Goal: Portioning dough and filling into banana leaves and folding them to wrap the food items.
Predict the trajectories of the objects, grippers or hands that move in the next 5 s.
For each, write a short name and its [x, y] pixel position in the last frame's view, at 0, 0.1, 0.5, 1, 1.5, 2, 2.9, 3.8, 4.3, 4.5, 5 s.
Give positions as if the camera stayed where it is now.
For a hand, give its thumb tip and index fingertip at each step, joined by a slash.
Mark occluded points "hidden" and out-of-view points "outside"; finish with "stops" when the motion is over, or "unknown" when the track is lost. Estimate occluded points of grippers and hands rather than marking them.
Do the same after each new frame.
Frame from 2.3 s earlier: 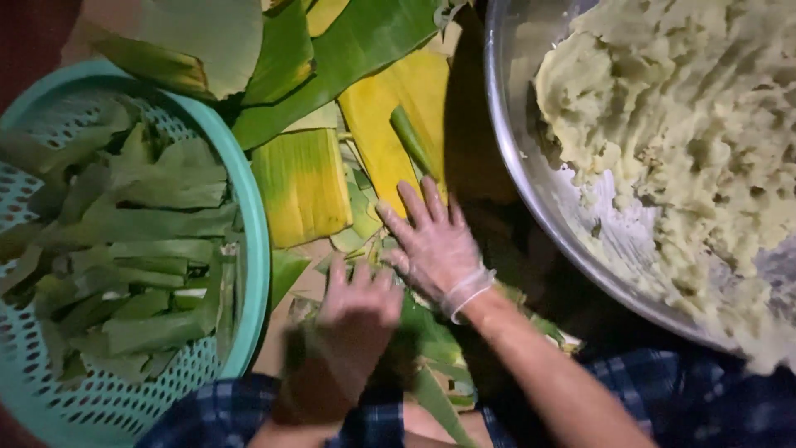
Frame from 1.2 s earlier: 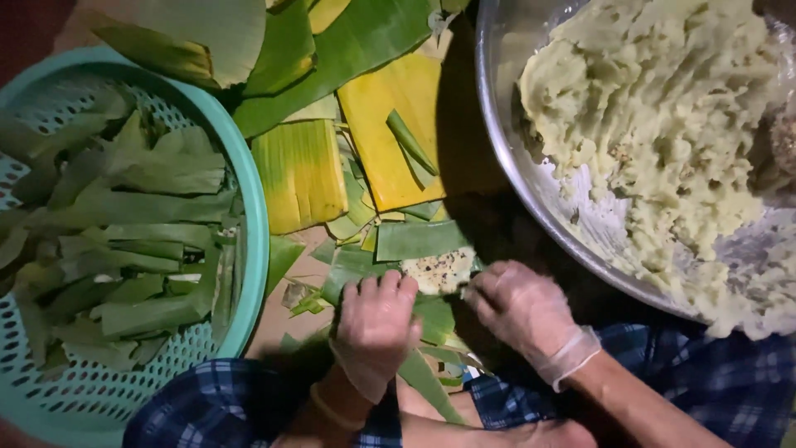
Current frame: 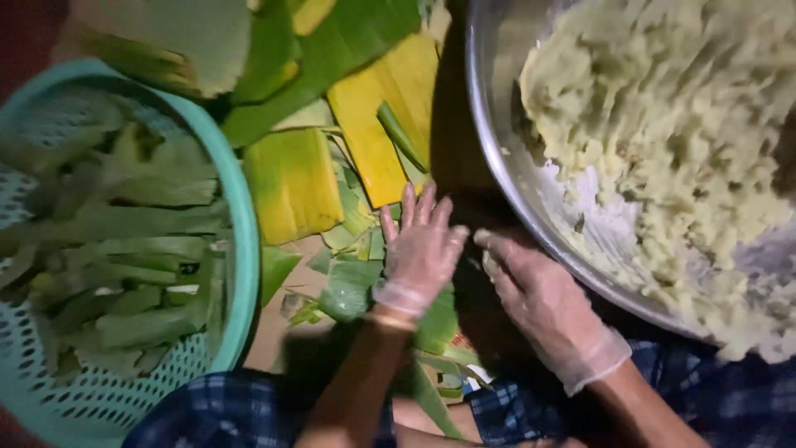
green banana leaf wrapper: [418, 260] [418, 260] hidden hidden hidden [413, 259] [584, 326] [405, 298] hidden hidden hidden
broad green banana leaf piece: [367, 296] [367, 296] [367, 296] [367, 296] [367, 296] [367, 296] [427, 289] hidden hidden hidden hidden
rectangular green banana leaf: hidden hidden hidden hidden hidden hidden hidden hidden [346, 242] [380, 249] [430, 284]
left hand: [452, 236]/[444, 207] [414, 228]/[424, 210] [369, 252]/[378, 247] [373, 257]/[373, 264] [384, 264]/[380, 269] [336, 278]/[331, 260] [387, 371]/[399, 333] [373, 269]/[373, 240] [356, 275]/[356, 254] [386, 278]/[402, 246] [395, 278]/[381, 243]
right hand: [489, 269]/[480, 234] [495, 282]/[485, 247] [378, 268]/[383, 218] [381, 277]/[370, 227] [387, 285]/[372, 237] [438, 274]/[443, 227] [605, 320]/[565, 288] [442, 273]/[427, 262] [361, 249]/[359, 206] [411, 327]/[420, 246] [460, 282]/[449, 252]

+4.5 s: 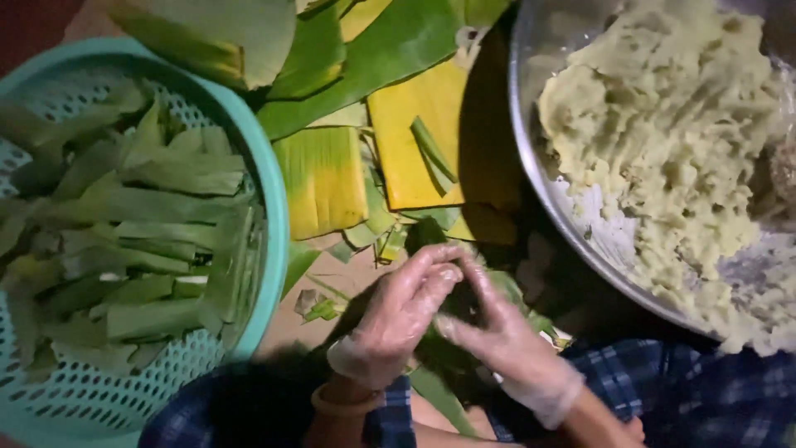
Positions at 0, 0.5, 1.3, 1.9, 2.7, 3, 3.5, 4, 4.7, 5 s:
rectangular green banana leaf: [435, 249] [465, 287] [474, 286] stops
pale dough portion: hidden hidden hidden hidden hidden [684, 315] [720, 343] [510, 313] [458, 287] [466, 285]
left hand: [439, 277]/[452, 249] [430, 279]/[414, 245] [431, 285]/[422, 272] [431, 289]/[421, 280] [425, 285]/[417, 288] [427, 288]/[419, 282] [430, 280]/[419, 269] [442, 284]/[448, 266] [460, 308]/[453, 273] [458, 295]/[459, 274]
right hand: [453, 325]/[462, 251] [499, 288]/[485, 260] [608, 199]/[596, 199] [614, 215]/[613, 225] [699, 250]/[710, 254] [683, 314]/[666, 294] [714, 370]/[703, 336] [508, 322]/[494, 294] [471, 285]/[468, 276] [483, 297]/[474, 274]

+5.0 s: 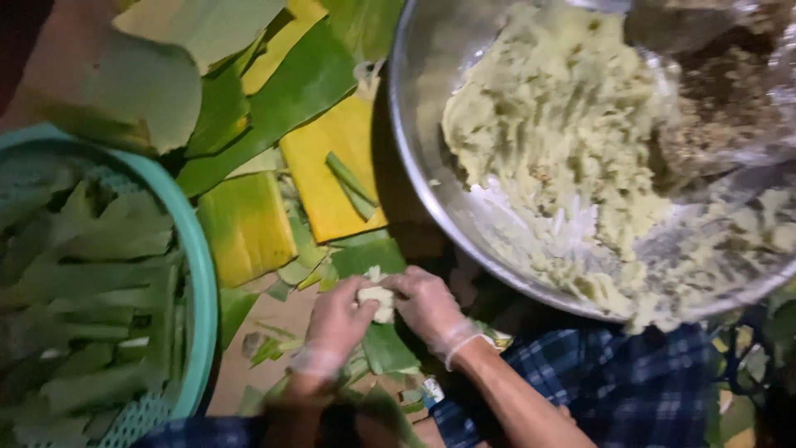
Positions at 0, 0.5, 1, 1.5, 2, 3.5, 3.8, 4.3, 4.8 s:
pale dough portion: [376, 299] [386, 294] [372, 298] [345, 317] [381, 277] [336, 275] [328, 283] [310, 300] [310, 300]
left hand: [374, 309]/[372, 289] [376, 305]/[371, 288] [365, 317]/[362, 287] [331, 324]/[331, 310] [349, 291]/[351, 274] [350, 312]/[350, 300] [326, 328]/[321, 324] [319, 302]/[320, 297] [337, 318]/[338, 312]
right hand: [395, 306]/[383, 286] [409, 301]/[397, 290] [713, 123]/[694, 130] [710, 91]/[709, 102] unknown

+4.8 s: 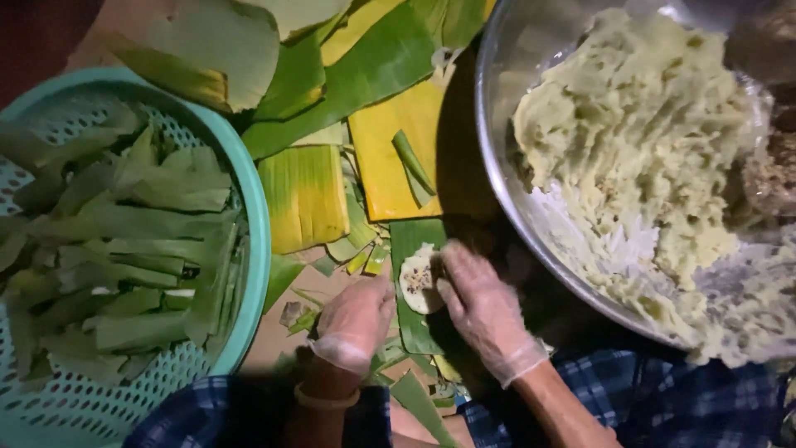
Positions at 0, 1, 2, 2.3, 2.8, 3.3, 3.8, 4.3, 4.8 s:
left hand: [391, 308]/[391, 302] [380, 259]/[388, 240] unknown
right hand: [436, 287]/[439, 251] [477, 280]/[471, 254] [444, 295]/[445, 271] [440, 299]/[438, 271] [442, 303]/[434, 271] [358, 292]/[365, 239] [340, 285]/[349, 236] [457, 330]/[463, 328] [356, 305]/[358, 256]

